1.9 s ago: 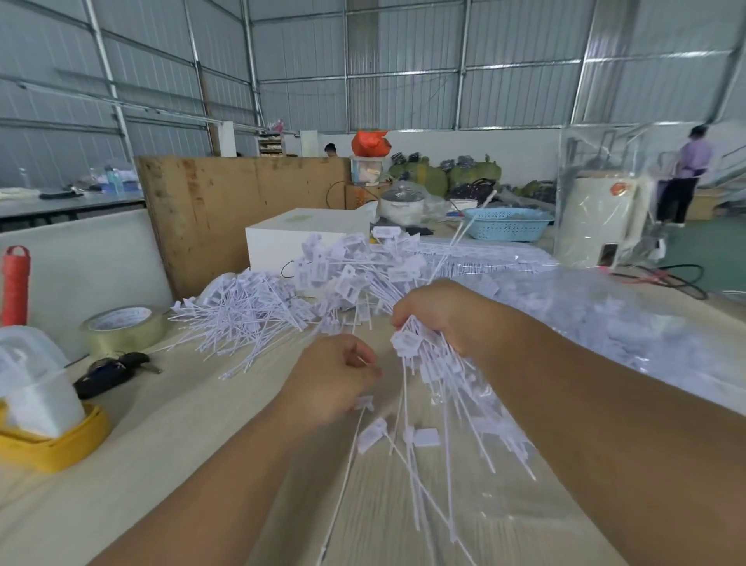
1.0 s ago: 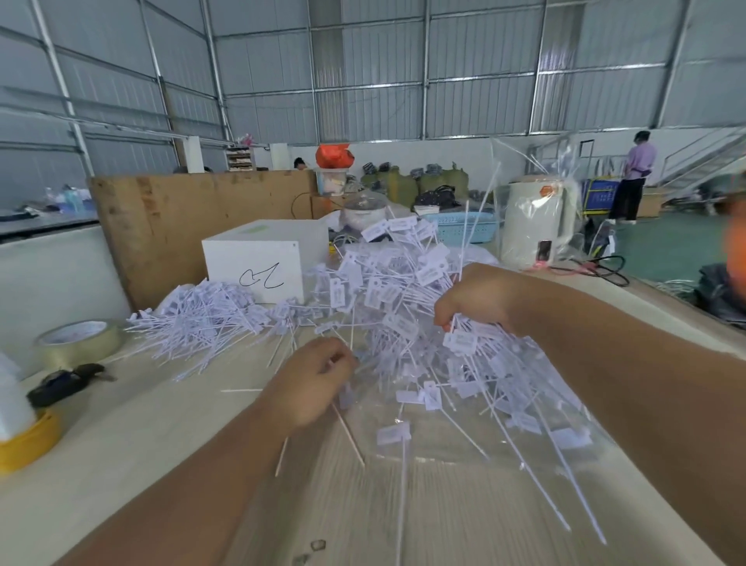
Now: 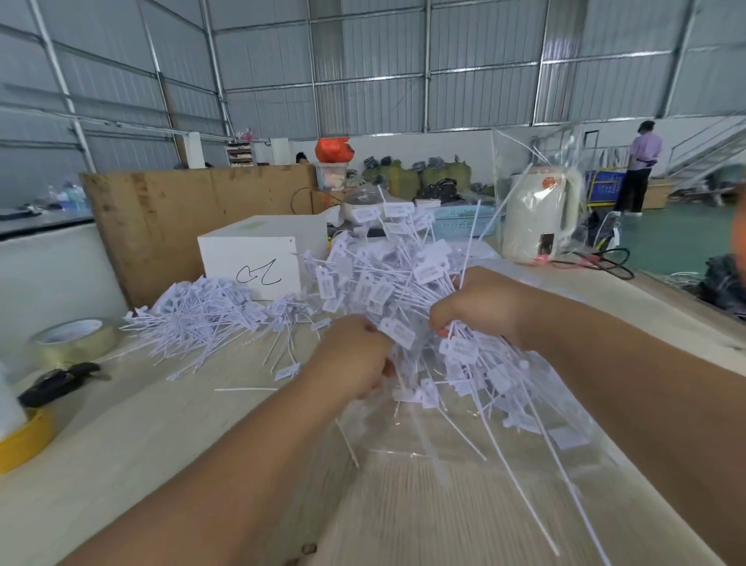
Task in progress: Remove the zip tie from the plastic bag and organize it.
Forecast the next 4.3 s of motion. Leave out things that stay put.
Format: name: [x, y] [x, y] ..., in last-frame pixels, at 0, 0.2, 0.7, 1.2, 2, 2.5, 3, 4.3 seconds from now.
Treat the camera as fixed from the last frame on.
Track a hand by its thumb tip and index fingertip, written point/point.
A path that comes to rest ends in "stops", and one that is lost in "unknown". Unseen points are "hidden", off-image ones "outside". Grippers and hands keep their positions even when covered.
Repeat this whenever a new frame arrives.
bunch of white tag zip ties: [434, 298] [421, 303] [441, 307] [465, 309] [445, 307] [441, 306] [450, 306] [432, 356]
clear plastic bag of zip ties: [484, 368] [484, 368] [475, 369] [489, 372] [488, 370] [495, 360] [487, 367] [500, 330]
left hand: [388, 336]/[392, 352] [386, 325]/[401, 319] [393, 370]/[403, 361] [384, 343]/[371, 324] [423, 344]/[412, 296] [442, 335]/[423, 312] [388, 341]/[396, 338] [341, 382]/[324, 391]
right hand: [432, 330]/[450, 318] [407, 335]/[414, 333] [453, 350]/[452, 331] [481, 346]/[481, 326] [439, 340]/[439, 333] [435, 339]/[427, 326] [460, 336]/[466, 321] [473, 394]/[465, 386]

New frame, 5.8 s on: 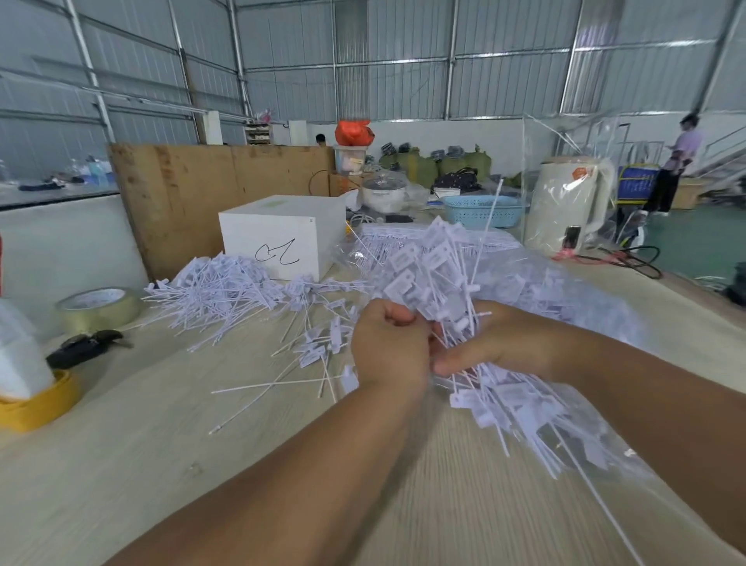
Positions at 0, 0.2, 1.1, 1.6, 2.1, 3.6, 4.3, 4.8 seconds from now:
bunch of white tag zip ties: [460, 327] [466, 323] [458, 331] [459, 332] [481, 317] [480, 346] [469, 409] [461, 326]
clear plastic bag of zip ties: [530, 315] [530, 315] [504, 314] [514, 310] [503, 311] [525, 318] [515, 316] [501, 311]
left hand: [423, 332]/[411, 320] [437, 348]/[439, 338] [420, 388]/[418, 377] [406, 340]/[382, 347] [341, 373]/[336, 364] [390, 295]/[392, 307] [358, 275]/[369, 283] [377, 247]/[374, 295]
right hand: [439, 379]/[417, 346] [467, 366]/[461, 342] [485, 339]/[473, 322] [498, 358]/[478, 316] [532, 342]/[525, 307] [541, 396]/[506, 336] [528, 357]/[497, 351] [510, 334]/[486, 291]

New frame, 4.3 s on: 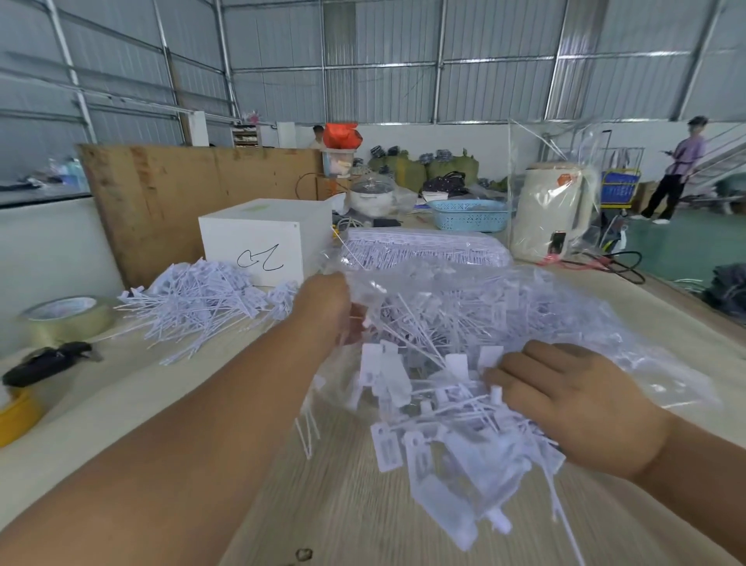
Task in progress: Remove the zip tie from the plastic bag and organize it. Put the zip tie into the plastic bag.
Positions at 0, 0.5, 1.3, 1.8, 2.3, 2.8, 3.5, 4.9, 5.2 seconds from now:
bunch of white tag zip ties: [460, 426] [451, 336] [412, 345] [463, 340] [415, 342] hidden hidden hidden hidden
bunch of white tag zip ties: [200, 298] [200, 298] [200, 298] [200, 298] [200, 298] [200, 298] [200, 298] [231, 295] [240, 300]
clear plastic bag of zip ties: [507, 327] [493, 324] [447, 329] [487, 326] [446, 333] [423, 341] [448, 343] [454, 329] [454, 329]
left hand: [344, 283]/[355, 291] [363, 255]/[360, 306] [365, 414]/[339, 396] [430, 303]/[427, 297] [397, 358]/[394, 342] [284, 354]/[258, 333] [293, 369]/[277, 345] [253, 298]/[244, 287] [237, 300]/[213, 296]
right hand: [522, 371]/[489, 364] [501, 344]/[477, 300] [440, 367]/[436, 323] [418, 379]/[424, 341] [415, 372]/[420, 315] [429, 341]/[458, 346] [367, 351]/[405, 324] [286, 310]/[306, 289] [263, 305]/[306, 296]

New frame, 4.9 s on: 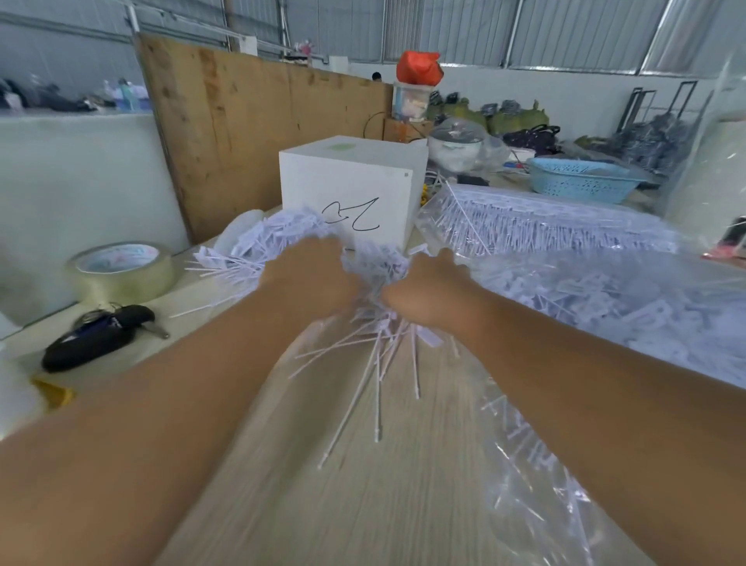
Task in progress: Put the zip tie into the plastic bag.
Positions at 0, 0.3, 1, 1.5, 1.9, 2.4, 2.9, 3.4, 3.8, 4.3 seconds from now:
bunch of white tag zip ties: [321, 263] [326, 268] [362, 283] [381, 290] [386, 296] [402, 280] [395, 264] [412, 214] [501, 158] [731, 248]
clear plastic bag of zip ties: [606, 338] [606, 338] [606, 338] [606, 338] [606, 338] [606, 338] [606, 338] [606, 338] [601, 394] [630, 411]
left hand: [350, 270]/[335, 252] [326, 269]/[292, 258] [372, 274]/[327, 265] [402, 314]/[396, 304] [341, 280]/[320, 278] [382, 254]/[401, 285] [382, 253]/[424, 255] [368, 245]/[399, 239] [569, 404]/[530, 405] [517, 358]/[503, 394]
right hand: [395, 293]/[415, 265] [363, 283]/[410, 273] [360, 266]/[413, 268] [354, 279]/[429, 258] [364, 295]/[438, 270] [366, 287]/[422, 260] [370, 289]/[389, 253] [395, 258]/[407, 201] [487, 212]/[490, 113] [712, 326]/[683, 187]

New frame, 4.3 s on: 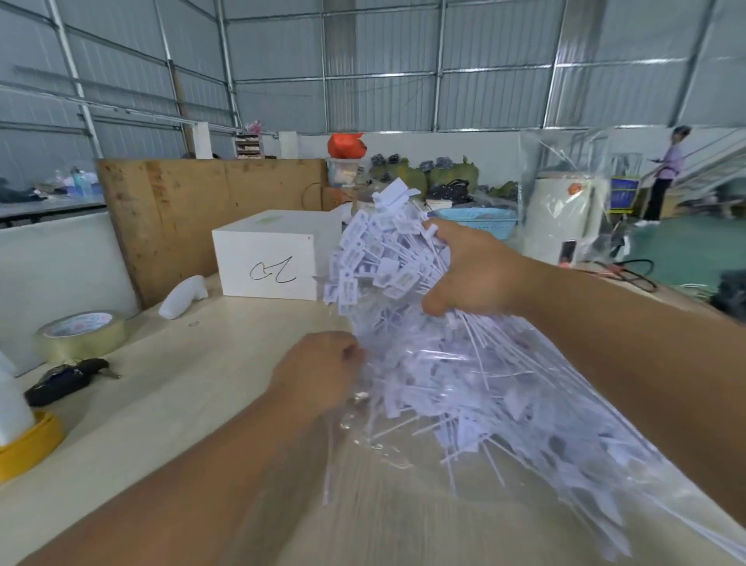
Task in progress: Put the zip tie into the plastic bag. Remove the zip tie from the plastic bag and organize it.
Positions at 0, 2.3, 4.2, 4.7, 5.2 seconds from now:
bunch of white tag zip ties: [414, 268] [513, 393] [423, 325] hidden hidden
clear plastic bag of zip ties: [490, 391] [481, 328] [452, 341] [447, 332] [448, 331]
left hand: [357, 349]/[344, 371] [400, 215]/[412, 229] [489, 431]/[464, 429] [447, 408]/[447, 411] [480, 431]/[474, 427]
right hand: [425, 309]/[415, 238] [579, 456]/[521, 343] [442, 345]/[460, 273] [482, 418]/[488, 330] [540, 405]/[500, 358]

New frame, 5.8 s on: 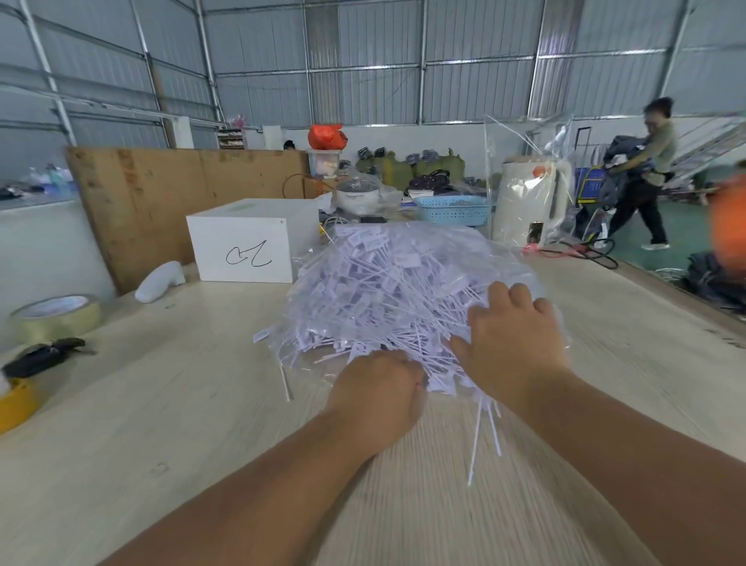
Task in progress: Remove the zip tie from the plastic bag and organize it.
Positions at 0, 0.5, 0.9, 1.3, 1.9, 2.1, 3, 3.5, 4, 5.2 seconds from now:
left hand: [424, 372]/[421, 375] [433, 387]/[440, 373] [442, 409]/[435, 407] [459, 429]/[435, 412] [436, 399]/[430, 404] [447, 416]/[445, 423] [434, 324]/[429, 336] [351, 266]/[361, 257] [356, 279]/[363, 259] [286, 350]/[292, 284]
right hand: [447, 332]/[480, 321] [462, 330]/[457, 333] [465, 315]/[459, 295] [446, 340]/[459, 338] [490, 432]/[500, 432] [477, 364]/[463, 365] [421, 373]/[400, 333] [370, 378]/[414, 369] [394, 401]/[410, 372] [352, 384]/[359, 338]

